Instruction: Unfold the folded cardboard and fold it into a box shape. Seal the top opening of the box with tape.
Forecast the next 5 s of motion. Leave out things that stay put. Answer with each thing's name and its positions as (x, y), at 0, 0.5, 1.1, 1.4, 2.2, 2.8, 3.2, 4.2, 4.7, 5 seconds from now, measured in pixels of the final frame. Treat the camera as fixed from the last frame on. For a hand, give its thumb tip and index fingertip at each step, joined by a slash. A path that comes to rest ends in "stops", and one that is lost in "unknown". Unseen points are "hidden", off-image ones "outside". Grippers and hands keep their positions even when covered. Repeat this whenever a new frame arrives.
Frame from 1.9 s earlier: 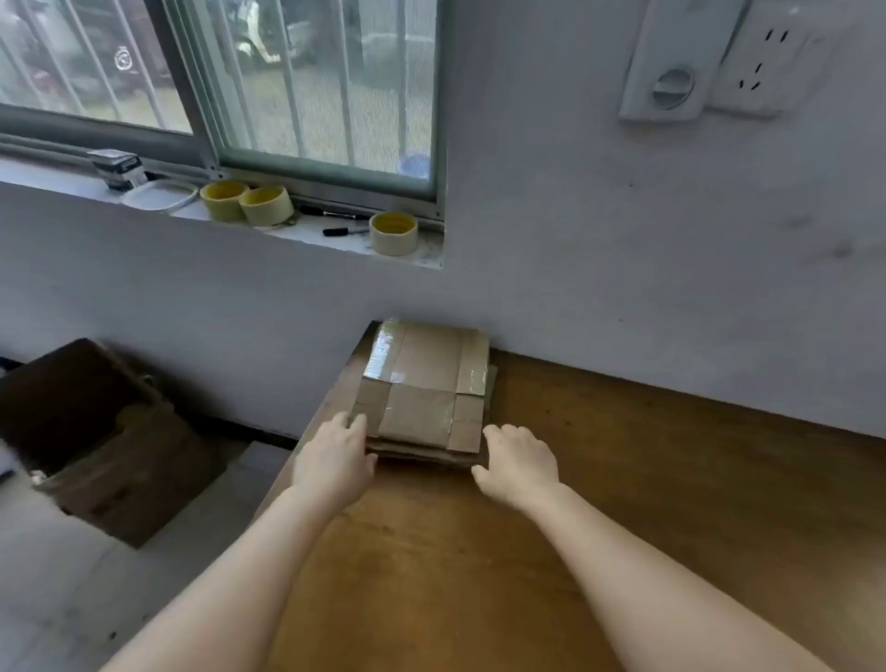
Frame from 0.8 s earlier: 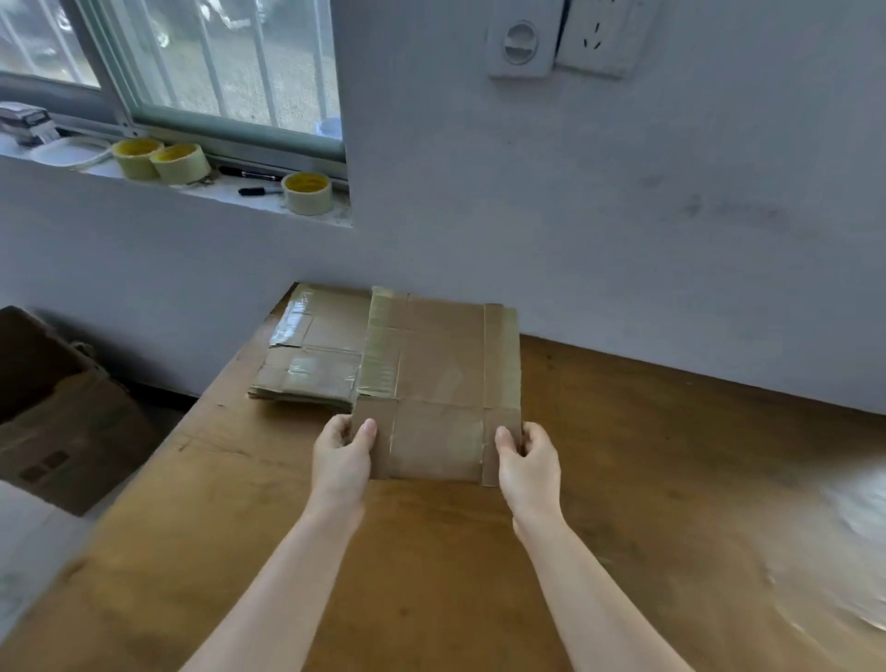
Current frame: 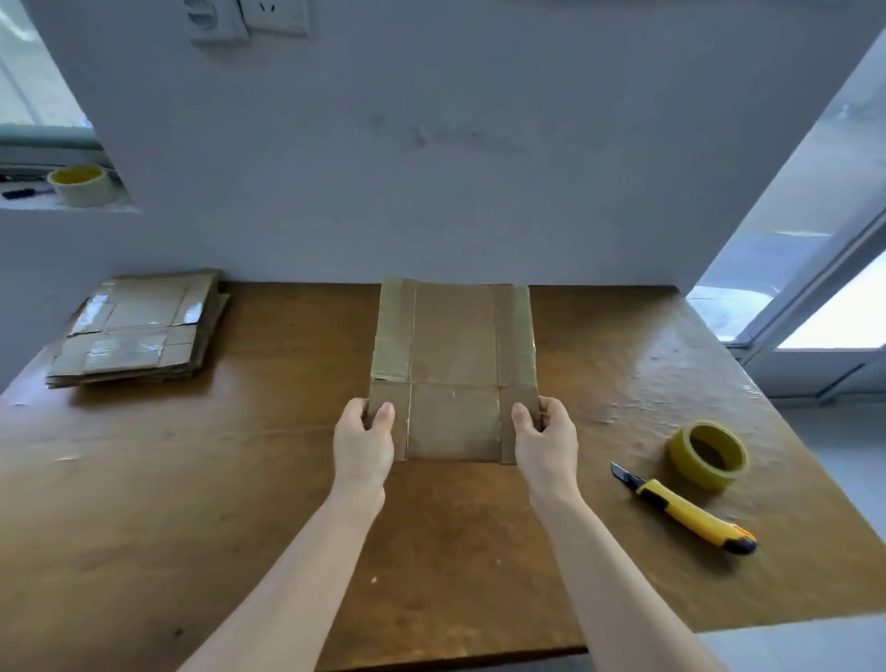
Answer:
small brown cardboard box: (454, 371) (600, 390) (625, 369) (645, 359) (616, 363) (621, 365) (615, 365) (629, 371) stops
yellow tape roll: (707, 454) (707, 454) (707, 454) (707, 454) (707, 454) (707, 454) (707, 454) (707, 454) (678, 409) (703, 337)
left hand: (382, 403)/(372, 402) (518, 425)/(503, 424) (556, 387)/(526, 384) (660, 368)/(611, 360) (560, 339)/(540, 324) (645, 370)/(580, 350) (585, 354)/(545, 299) (605, 363)/(587, 342) stops
right hand: (520, 403)/(524, 400) (690, 384)/(658, 408) (666, 366)/(662, 356) (648, 363)/(649, 353) (635, 355)/(614, 335) (625, 345)/(614, 342) (624, 356)/(616, 338) (660, 413)/(677, 409) (686, 423)/(690, 418) (717, 329)/(721, 336)

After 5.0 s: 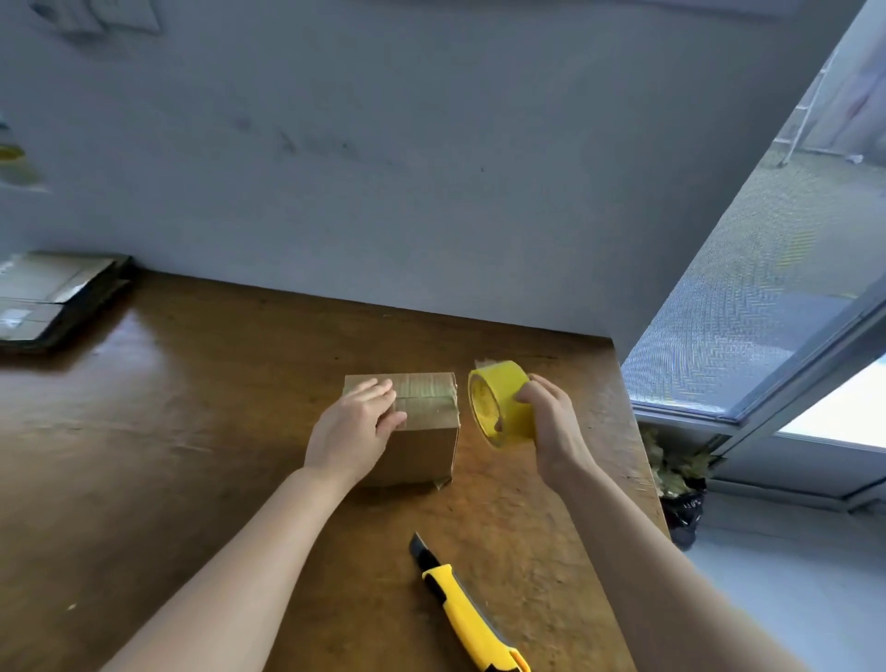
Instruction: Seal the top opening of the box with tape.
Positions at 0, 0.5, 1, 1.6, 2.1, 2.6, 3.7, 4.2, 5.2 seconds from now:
small brown cardboard box: (411, 428) (388, 431) (393, 440) (403, 466) (399, 479) (392, 484) (391, 486) (390, 485) (402, 475)
yellow tape roll: (501, 403) (416, 378) (408, 390) (420, 411) (424, 430) (425, 438) (409, 442) (405, 443) (454, 448)
left hand: (401, 408)/(394, 379) (369, 391)/(382, 380) (367, 371)/(375, 384) (349, 413)/(356, 419) (347, 414)/(350, 430) (322, 431)/(330, 434) (336, 458)/(331, 461) (339, 412)/(350, 421) (348, 421)/(361, 416)
right hand: (512, 396)/(512, 405) (410, 372)/(418, 383) (384, 386)/(408, 391) (380, 403)/(403, 408) (362, 420)/(398, 424) (364, 415)/(390, 411) (347, 414)/(378, 426) (342, 410)/(378, 426) (407, 404)/(444, 431)

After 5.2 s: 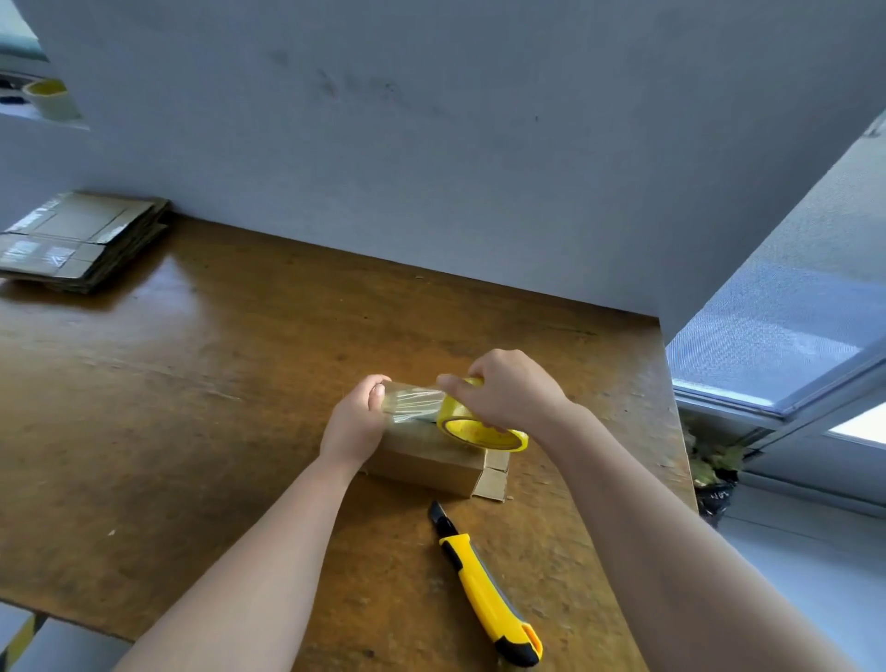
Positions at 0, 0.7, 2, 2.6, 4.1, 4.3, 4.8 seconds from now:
small brown cardboard box: (426, 443) (432, 439) (392, 388) (382, 381) (384, 367) stops
yellow tape roll: (482, 420) (526, 452) (443, 444) (450, 479) (412, 466) (412, 468) (405, 475)
yellow and black utility knife: (486, 590) (486, 590) (486, 590) (486, 590) (488, 593) (500, 514) (483, 430)
left hand: (375, 384)/(388, 378) (378, 383)/(386, 376) (395, 390)/(398, 359) (411, 397)/(392, 353) (395, 426)/(395, 424) (396, 428)/(394, 426) (395, 427)/(393, 432)
right hand: (437, 372)/(474, 402) (475, 396)/(515, 426) (431, 424)/(429, 424) (414, 427)/(440, 450) (447, 583)/(478, 556) (475, 486)/(481, 492) (413, 410)/(446, 417)

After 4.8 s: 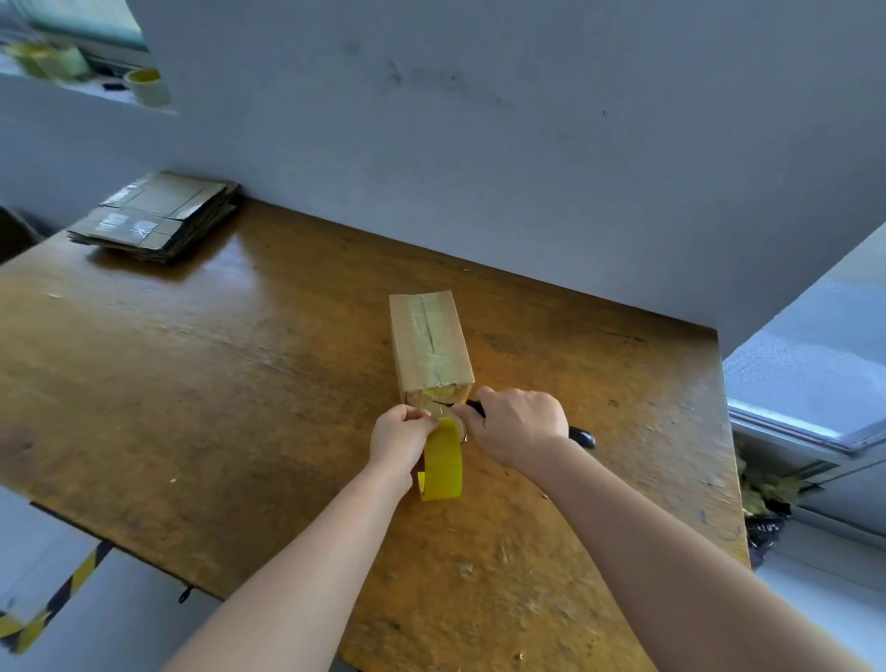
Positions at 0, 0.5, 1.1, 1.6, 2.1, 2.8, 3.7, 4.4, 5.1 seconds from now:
yellow tape roll: (442, 460) (436, 459) (424, 458) (424, 458) (410, 473) (400, 481) (403, 494) stops
yellow and black utility knife: (523, 423) (517, 398) (536, 483) (514, 484) stops
left hand: (435, 412)/(433, 417) (432, 411)/(428, 415) (427, 410)/(428, 415) (423, 404)/(421, 405) (422, 415)/(426, 422) (448, 510)/(450, 472) (424, 393)/(407, 334) (415, 385)/(387, 324) (390, 352)/(385, 357)
right hand: (455, 397)/(486, 407) (444, 395)/(486, 404) (478, 474)/(505, 451) (419, 396)/(423, 342) (419, 398)/(424, 352) (432, 397)/(425, 338) (437, 392)/(433, 348) (468, 384)/(481, 338) (477, 368)/(506, 333)

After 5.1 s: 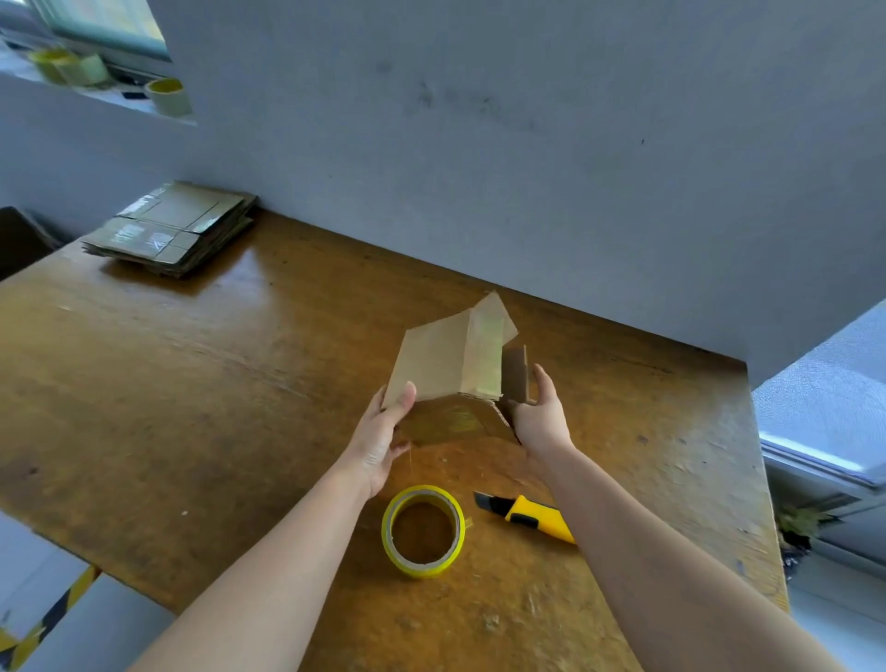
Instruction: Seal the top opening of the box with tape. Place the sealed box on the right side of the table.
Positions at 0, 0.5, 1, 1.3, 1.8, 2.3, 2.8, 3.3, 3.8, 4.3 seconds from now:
small brown cardboard box: (455, 374) (482, 381) (589, 387) (694, 384) (748, 354) (755, 359) (758, 363) (758, 363) hidden hidden
left hand: (419, 388)/(408, 387) (480, 398)/(444, 361) (565, 378)/(559, 356) (672, 378)/(669, 357) (747, 353)/(732, 332) (763, 357)/(729, 331) (590, 332)/(573, 296) (255, 362)/(239, 345) outside outside
right hand: (505, 403)/(535, 366) (513, 393)/(526, 375) (626, 392)/(636, 384) (751, 400)/(750, 385) (810, 370)/(800, 359) (810, 363)/(813, 350) (690, 347)/(701, 313) (413, 362)/(418, 317) (144, 386)/(159, 335) (114, 316)/(130, 286)

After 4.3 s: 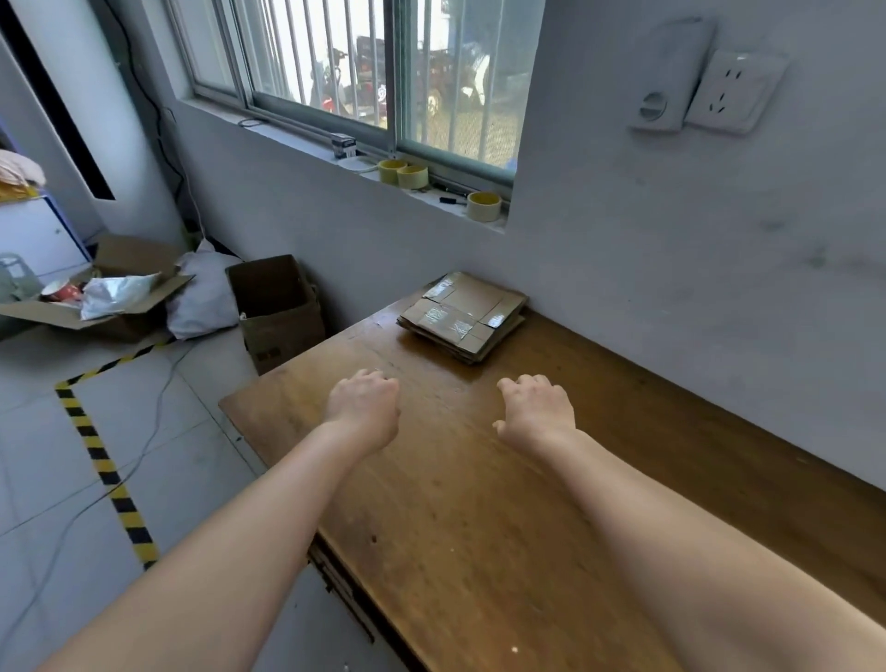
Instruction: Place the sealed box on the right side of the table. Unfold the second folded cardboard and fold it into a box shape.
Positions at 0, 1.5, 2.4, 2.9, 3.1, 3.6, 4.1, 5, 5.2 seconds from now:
creased flattened cardboard box: (464, 312) (469, 328) (486, 372) (478, 353) (489, 347) (504, 338) (574, 358) (803, 546) (876, 577)
flattened cardboard with shiny tape: hidden (434, 266) (434, 266) (419, 307) (427, 320) (454, 328) stops
left hand: (401, 400)/(393, 390) (422, 307)/(421, 316) (417, 363)/(419, 364) (417, 341)/(427, 347) (412, 325)/(412, 329) (451, 330)/(447, 340) (510, 353)/(508, 357) (737, 529)/(709, 510) (831, 565)/(802, 546)
right hand: (491, 417)/(499, 389) (481, 343)/(502, 347) (525, 393)/(533, 382) (515, 368)/(520, 357) (524, 359)/(528, 348) (530, 352)/(539, 342) (618, 393)/(647, 377) outside outside

